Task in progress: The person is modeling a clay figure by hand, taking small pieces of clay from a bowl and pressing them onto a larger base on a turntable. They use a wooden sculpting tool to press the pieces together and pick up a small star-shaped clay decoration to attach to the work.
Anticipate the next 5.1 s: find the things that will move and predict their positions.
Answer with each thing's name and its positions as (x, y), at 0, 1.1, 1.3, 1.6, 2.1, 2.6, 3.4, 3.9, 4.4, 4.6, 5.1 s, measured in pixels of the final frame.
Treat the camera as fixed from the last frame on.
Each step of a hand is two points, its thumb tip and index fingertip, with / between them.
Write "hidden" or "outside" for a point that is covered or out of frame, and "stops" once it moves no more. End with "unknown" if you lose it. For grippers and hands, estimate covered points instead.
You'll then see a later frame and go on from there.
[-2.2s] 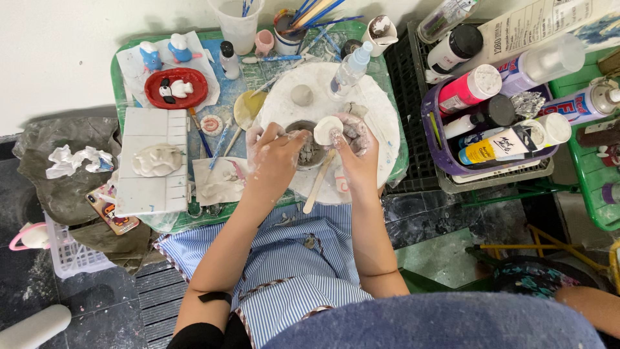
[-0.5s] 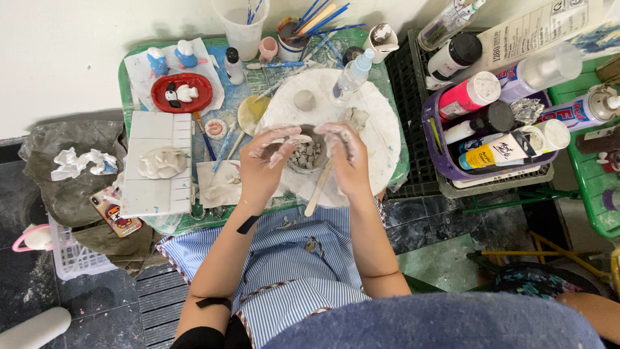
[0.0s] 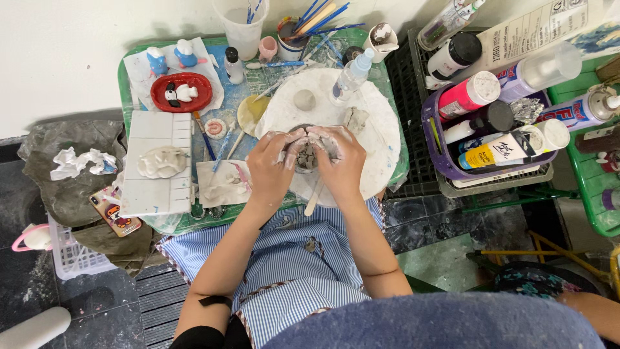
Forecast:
pale clay piece: (312, 139) (315, 143) (315, 143) (324, 148) (328, 182) (345, 173) (329, 210) (315, 147) (313, 139) (313, 137) (322, 150)
left hand: (299, 141)/(298, 131) (299, 147)/(302, 134) (299, 148)/(302, 134) (300, 148)/(301, 137) (293, 145)/(294, 133) (302, 157)/(304, 143) (296, 155)/(300, 139) (299, 152)/(299, 139) (299, 144)/(300, 135) (303, 140)/(301, 133) (309, 158)/(311, 131)
right hand: (318, 145)/(314, 131) (316, 149)/(318, 137) (317, 150)/(318, 138) (315, 151)/(317, 140) (311, 186)/(313, 177) (330, 174)/(331, 160) (321, 215)/(313, 205) (316, 155)/(314, 136) (321, 145)/(317, 131) (320, 142)/(318, 130) (318, 153)/(318, 137)

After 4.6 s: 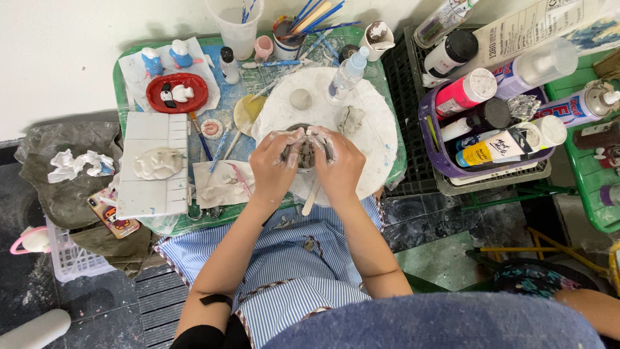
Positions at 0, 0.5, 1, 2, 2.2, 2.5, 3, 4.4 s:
pale clay piece: (310, 136) (319, 148) (313, 148) (312, 152) (319, 150) (324, 147) (323, 149) (329, 137)
left hand: (300, 139)/(298, 132) (306, 157)/(307, 130) (296, 153)/(298, 142) (301, 162)/(298, 148) (298, 161)/(292, 152) (299, 160)/(294, 149) (309, 161)/(309, 141) (293, 152)/(297, 139)
right hand: (317, 141)/(315, 129) (315, 151)/(315, 135) (319, 152)/(315, 141) (314, 159)/(310, 143) (317, 154)/(317, 140) (327, 152)/(327, 140) (320, 148)/(318, 142) (330, 139)/(330, 110)

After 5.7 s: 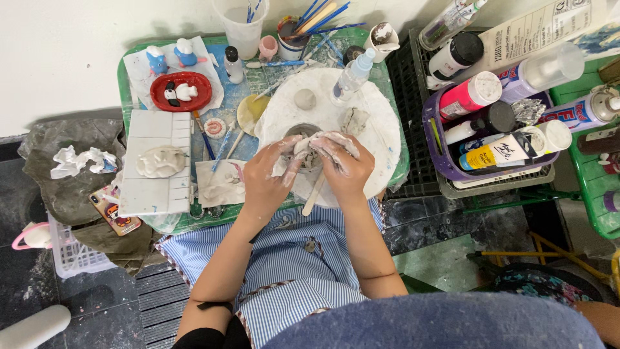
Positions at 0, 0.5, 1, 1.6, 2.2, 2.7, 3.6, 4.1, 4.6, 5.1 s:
pale clay piece: (306, 145) (300, 142) (304, 142) (294, 141) (304, 143) (307, 141) (304, 141) (300, 146) stops
left hand: (301, 157)/(296, 138) (290, 151)/(289, 126) (293, 149)/(291, 133) (291, 149)/(291, 124) (295, 156)/(290, 137) (295, 151)/(293, 137) (289, 149)/(288, 132) (291, 152)/(292, 137) (294, 151)/(289, 144) (289, 148)/(289, 134)
right hand: (314, 145)/(317, 138) (317, 150)/(314, 129) (315, 147)/(314, 132) (315, 148)/(306, 132) (312, 151)/(308, 133) (314, 148)/(309, 135) (316, 149)/(301, 137) (308, 155)/(304, 137) stops

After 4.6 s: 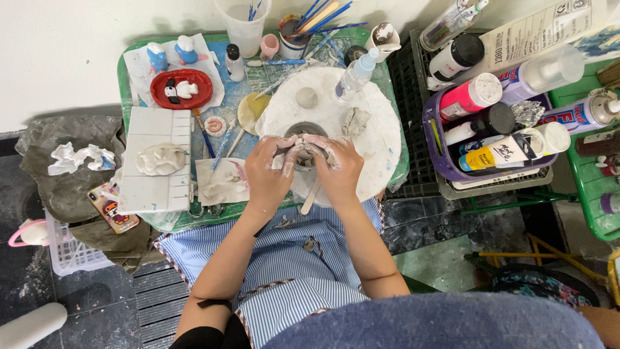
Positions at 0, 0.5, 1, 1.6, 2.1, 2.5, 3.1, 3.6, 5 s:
pale clay piece: (302, 142) (303, 145) (304, 142) (305, 145) (307, 149) (329, 156) (319, 157) (314, 156) (315, 153)
left hand: (295, 149)/(290, 142) (290, 146)/(291, 132) (298, 154)/(294, 132) (293, 154)/(295, 143) (296, 154)/(293, 146) (282, 163)/(283, 157) (299, 168)/(298, 145) (302, 166)/(299, 155) (309, 170)/(302, 155)
right hand: (317, 150)/(310, 138) (312, 153)/(309, 134) (314, 152)/(312, 136) (315, 158)/(316, 146) (315, 160)/(317, 148) (328, 156)/(327, 146) (327, 156)/(323, 148) (324, 157)/(322, 151) (322, 162)/(329, 153)

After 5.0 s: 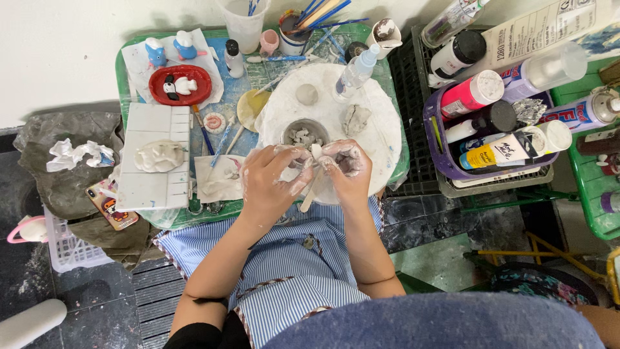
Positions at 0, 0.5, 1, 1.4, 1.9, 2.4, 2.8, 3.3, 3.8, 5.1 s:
pale clay piece: (316, 151) (320, 156) (313, 157) (310, 141) (307, 136) (309, 139) (306, 134) (308, 138) (310, 134) (344, 180)
left hand: (310, 169)/(303, 154) (271, 157)/(267, 155) (291, 177)/(290, 153) (303, 152)/(303, 139) (292, 142)/(293, 127) (295, 149)/(296, 138) (296, 145)/(297, 134) (297, 149)/(299, 135) (299, 145)/(299, 137) (334, 191)/(328, 166)
right hand: (323, 161)/(330, 152) (330, 158)/(331, 153) (321, 158)/(322, 148) (324, 150)/(322, 138) (314, 150)/(310, 127) (319, 146)/(316, 135) (314, 143)/(313, 128) (317, 146)/(315, 132) (319, 143)/(316, 130) (359, 175)/(360, 170)

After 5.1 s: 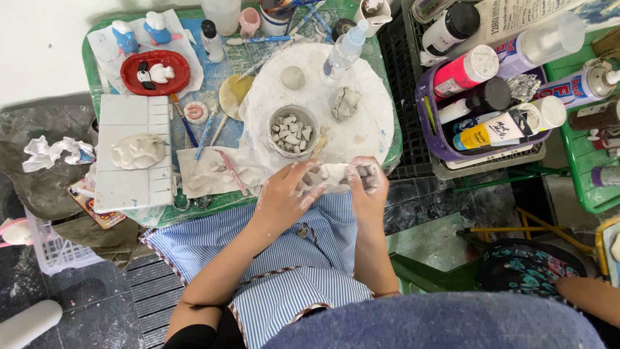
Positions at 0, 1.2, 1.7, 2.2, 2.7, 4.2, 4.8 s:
pale clay piece: (334, 174) (305, 141) (296, 144) (296, 143) (297, 142) (296, 150) (298, 153)
left hand: (324, 188)/(317, 162) (286, 152)/(291, 133) (285, 151)/(291, 137) (289, 157)/(288, 138) (289, 157)/(289, 137) (291, 157)/(293, 140) (292, 160)/(297, 144)
right hand: (350, 169)/(351, 163) (314, 141)/(316, 131) (327, 136)/(315, 128) (300, 151)/(303, 137) (305, 146)/(308, 134) (313, 150)/(312, 139) (310, 158)/(312, 146)

